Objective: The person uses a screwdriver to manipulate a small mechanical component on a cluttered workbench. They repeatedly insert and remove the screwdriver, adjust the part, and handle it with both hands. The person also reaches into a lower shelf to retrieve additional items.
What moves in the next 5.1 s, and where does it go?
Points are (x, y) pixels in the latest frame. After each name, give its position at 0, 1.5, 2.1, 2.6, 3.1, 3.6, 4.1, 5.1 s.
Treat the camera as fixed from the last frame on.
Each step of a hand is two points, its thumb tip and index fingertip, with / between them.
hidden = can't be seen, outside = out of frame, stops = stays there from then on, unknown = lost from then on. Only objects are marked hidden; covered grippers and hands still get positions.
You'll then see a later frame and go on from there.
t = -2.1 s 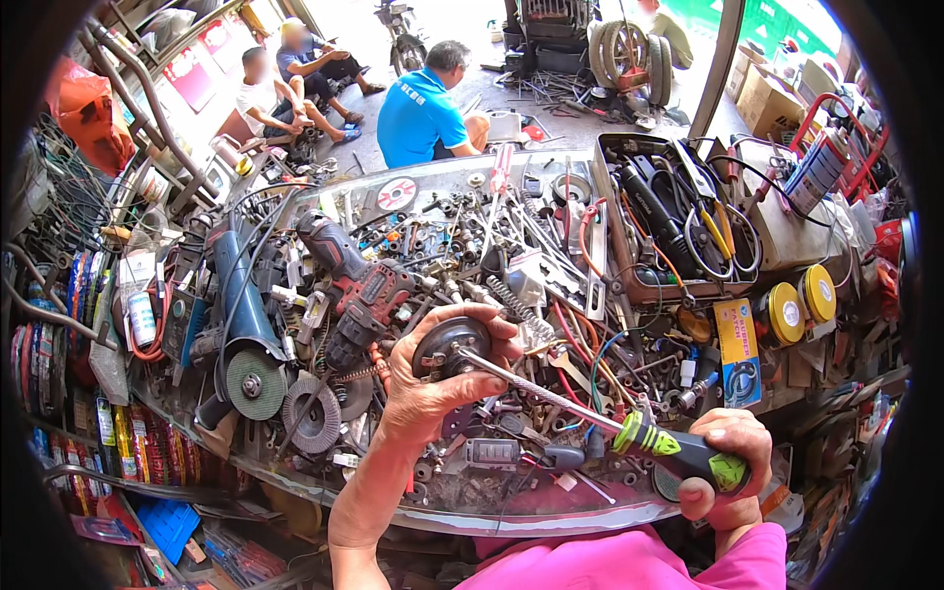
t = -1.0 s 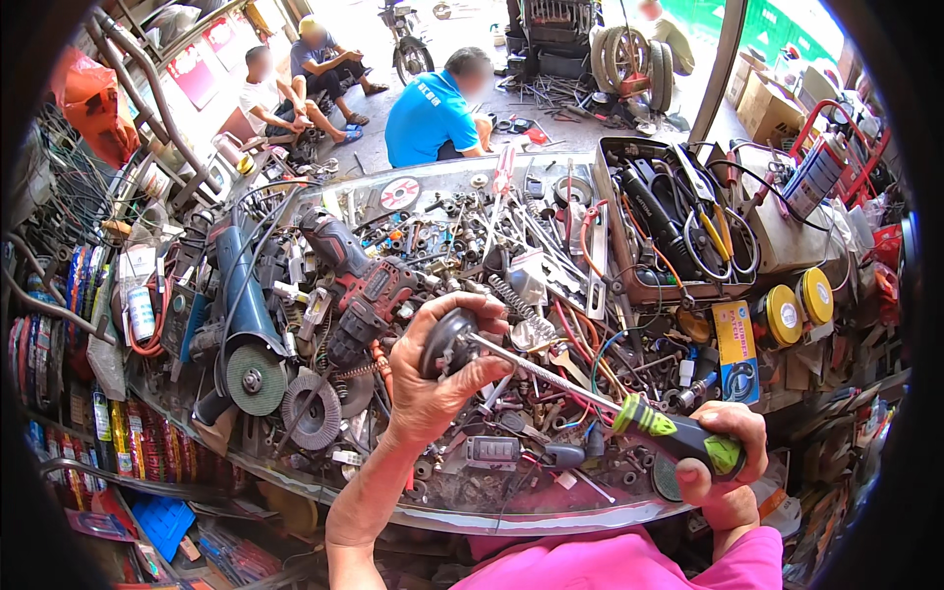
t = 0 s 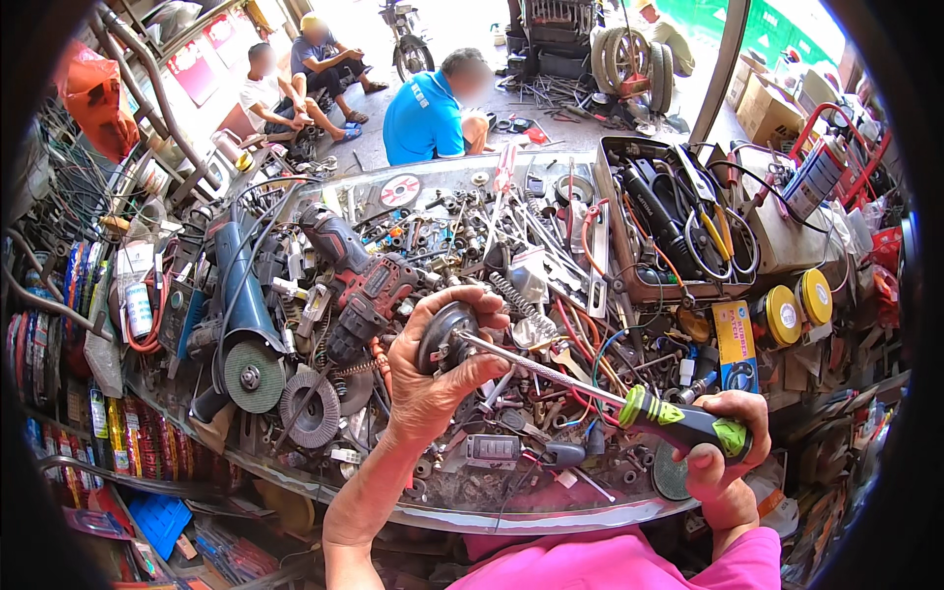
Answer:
round black horn with metal bracket: (447, 339) (429, 345) (419, 357) (417, 365) (417, 365) (422, 364) (435, 363) (436, 367)
green and black screwdriver: (627, 404) (622, 392) (601, 402) (602, 413) (596, 412) (600, 404) (604, 400) (605, 378)
left hand: (510, 363)/(476, 291) (506, 365)/(457, 291) (492, 370)/(444, 307) (481, 366)/(446, 314) (473, 360)/(446, 314) (473, 360)/(451, 313) (482, 361)/(468, 320) (481, 358)/(459, 316)
right hand: (683, 462)/(710, 402) (665, 455)/(708, 390) (647, 455)/(697, 395) (663, 464)/(705, 399) (655, 466)/(702, 393) (684, 439)/(703, 382) (702, 429)/(705, 372) (689, 386)/(696, 332)

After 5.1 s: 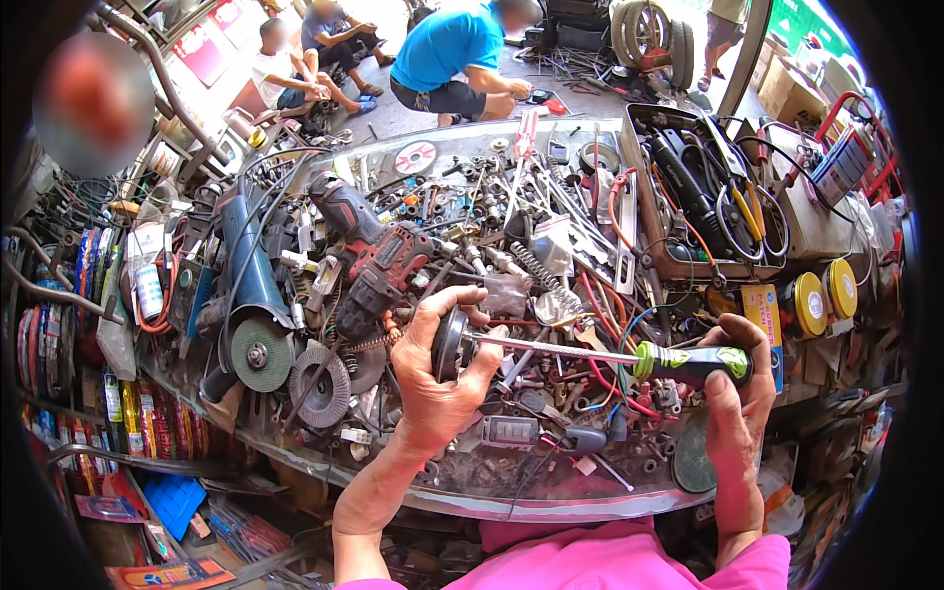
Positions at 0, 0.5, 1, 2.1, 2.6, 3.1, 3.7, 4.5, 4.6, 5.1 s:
round black horn with metal bracket: (451, 344) (456, 345) (451, 345) (451, 341) (452, 341) (447, 346) (438, 347) (436, 343) (431, 341) (444, 345)
green and black screwdriver: (631, 360) (632, 373) (617, 376) (623, 371) (625, 368) (624, 366) (620, 372) (615, 374) (613, 374) (621, 374)
left hand: (500, 335)/(477, 289) (496, 338)/(485, 298) (494, 339)/(483, 304) (496, 335)/(480, 293) (493, 332)/(481, 294) (492, 336)/(476, 295) (489, 332)/(468, 291) (483, 328)/(464, 289) (479, 326)/(458, 287) (490, 333)/(472, 292)
right hand: (720, 375)/(726, 316) (720, 390)/(710, 367) (689, 384)/(705, 351) (720, 376)/(705, 347) (713, 376)/(706, 351) (713, 370)/(704, 348) (698, 400)/(706, 343) (708, 381)/(691, 353) (699, 391)/(692, 345) (712, 378)/(697, 349)

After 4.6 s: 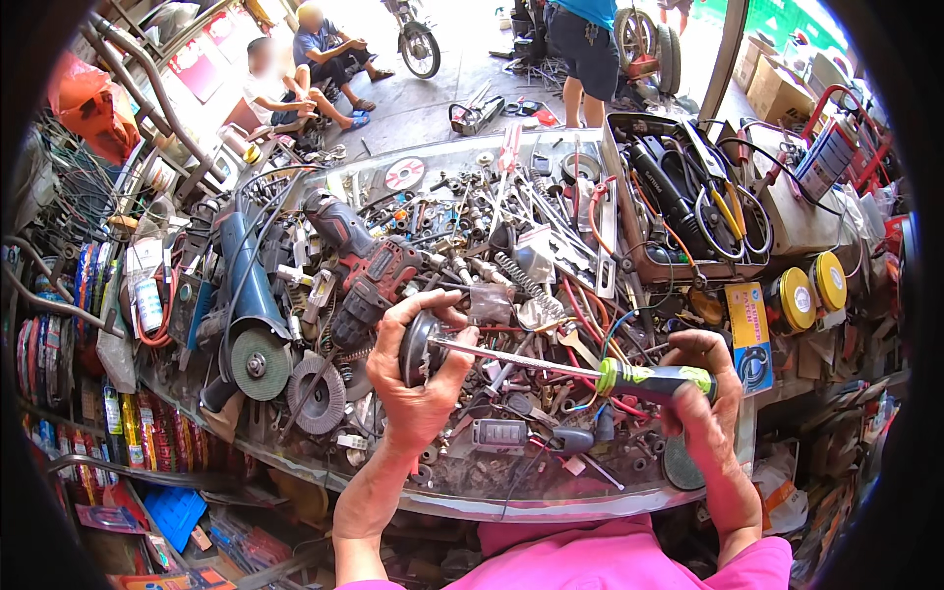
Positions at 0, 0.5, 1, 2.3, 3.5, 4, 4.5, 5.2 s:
round black horn with metal bracket: (420, 348) (433, 351) (435, 349) (434, 343) (433, 352) (427, 346) (443, 353) (445, 350)
left hand: (466, 333)/(445, 296) (476, 339)/(458, 300) (478, 338)/(460, 300) (469, 331)/(450, 300) (475, 336)/(452, 308) (468, 330)/(447, 302) (479, 338)/(462, 312) (482, 338)/(467, 311)
right hand: (680, 388)/(675, 345) (693, 375)/(680, 348) (679, 388)/(684, 339) (646, 406)/(666, 345) (654, 399)/(670, 353) (638, 411)/(665, 341) (668, 392)/(681, 350) (655, 410)/(685, 339)

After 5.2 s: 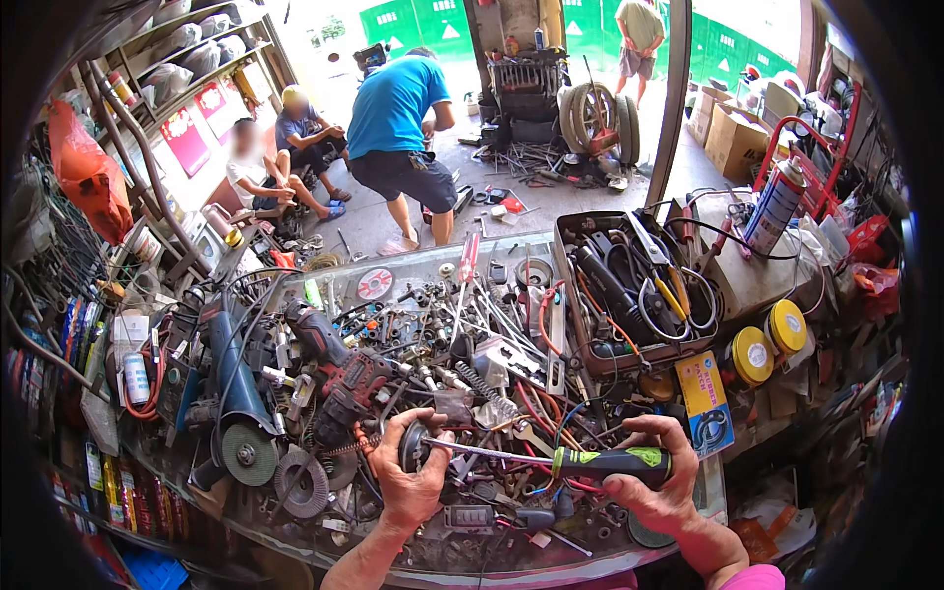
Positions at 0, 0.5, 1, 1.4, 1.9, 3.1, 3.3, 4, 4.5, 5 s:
round black horn with metal bracket: (415, 447) (423, 445) (419, 444) (415, 446) (416, 448) (410, 445) (414, 446) (381, 448) (370, 455) (388, 471)
green and black screwdriver: (552, 462) (554, 458) (554, 459) (554, 458) (556, 458) (552, 454) (558, 455) (633, 351) (648, 316) (623, 328)
left hand: (447, 436)/(432, 413) (456, 437)/(441, 413) (455, 437)/(440, 414) (450, 435)/(436, 414) (450, 435)/(436, 416) (446, 432)/(432, 412) (447, 434)/(433, 411) (356, 441)/(382, 406) (328, 427)/(394, 417) (340, 451)/(416, 453)
right hand: (602, 485)/(630, 420) (604, 475)/(626, 430) (607, 476)/(627, 433) (607, 474)/(627, 431) (611, 466)/(625, 432) (616, 471)/(631, 435) (625, 466)/(636, 434) (689, 385)/(688, 367) (668, 366)/(690, 336) (627, 366)/(650, 333)

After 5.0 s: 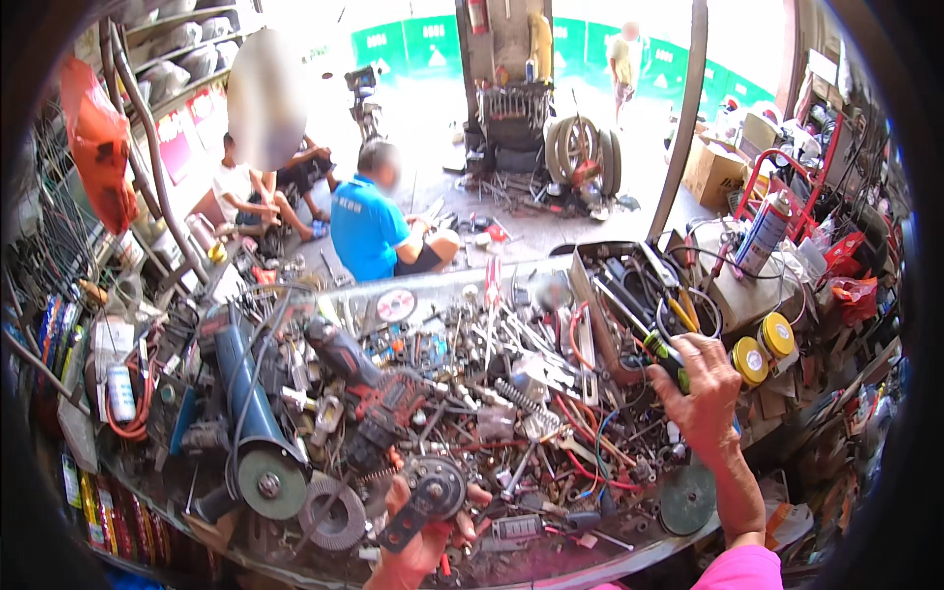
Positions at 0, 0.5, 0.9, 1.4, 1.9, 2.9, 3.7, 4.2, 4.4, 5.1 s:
round black horn with metal bracket: (432, 491) (424, 484) (414, 484) (421, 487) (431, 488) (446, 491) (439, 494) (440, 493) (430, 493) (464, 495)
small metal wrench: hidden hidden hidden hidden hidden (570, 430) (594, 431) (593, 435) (583, 440) (594, 454)
left hand: (381, 474)/(458, 471) (395, 473)/(455, 474) (375, 469)/(435, 461) (380, 471)/(449, 467) (398, 466)/(462, 471) (398, 471)/(480, 484) (392, 476)/(474, 494) (391, 472)/(481, 488) (386, 473)/(468, 483) (439, 485)/(482, 474)
right hand: (654, 373)/(674, 342) (459, 363)/(460, 356) (458, 375)/(448, 369) (452, 379)/(450, 372) (447, 374)/(443, 359) (580, 443)/(585, 424) (593, 447)/(600, 436) (589, 448)/(597, 437) (580, 453)/(588, 441) (583, 458)/(594, 450)

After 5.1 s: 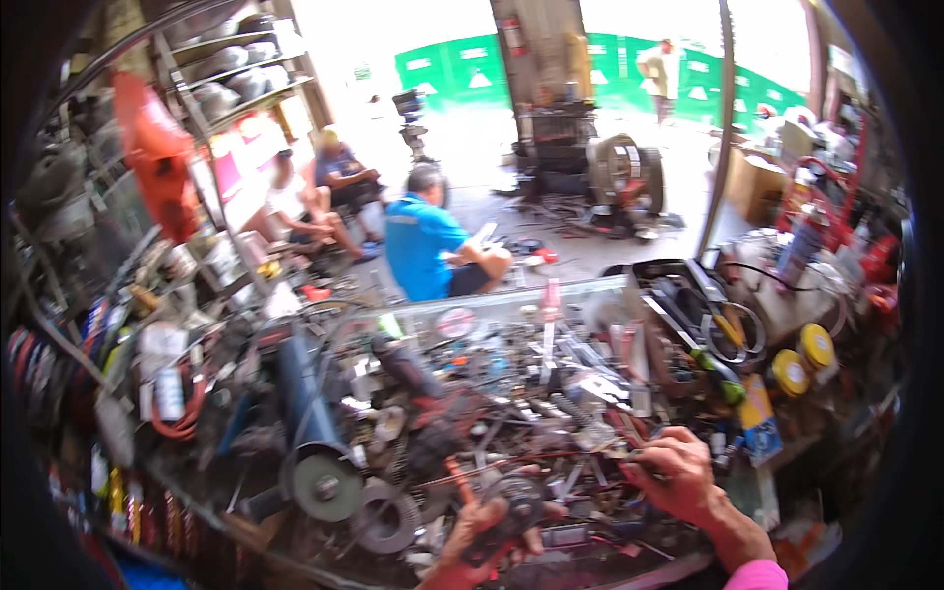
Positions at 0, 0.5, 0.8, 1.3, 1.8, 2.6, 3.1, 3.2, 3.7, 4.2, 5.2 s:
round black horn with metal bracket: (512, 506) (497, 492) (488, 462) (478, 472) (489, 482) (488, 483) (492, 486) (492, 486) (485, 488) (497, 489) (502, 492)
green and black screwdriver: (698, 355) (698, 355) (698, 355) (698, 355) (692, 353) (646, 418) (609, 424) (614, 409) (518, 463) (522, 487) (527, 495)
small metal wrench: (637, 465) (630, 466) (599, 458) (605, 446) hidden hidden hidden hidden hidden (508, 338) (523, 349)
left hand: (489, 496)/(530, 487) (488, 488)/(503, 451) (507, 476)/(494, 422) (505, 479)/(487, 443) (496, 474)/(506, 458) (490, 469)/(504, 465) (497, 468)/(513, 466) (497, 469)/(513, 466) (460, 468)/(497, 439) (461, 460)/(522, 471) (474, 461)/(530, 475)
right hand: (626, 469)/(638, 461) (622, 471)/(629, 460) (599, 471)/(601, 457) (599, 449)/(599, 424) (707, 381)/(717, 353) (675, 446)/(680, 415) (636, 448)/(636, 423) (640, 434)/(648, 404) (543, 487)/(525, 434) (513, 348)/(508, 335) (525, 359)/(526, 354)

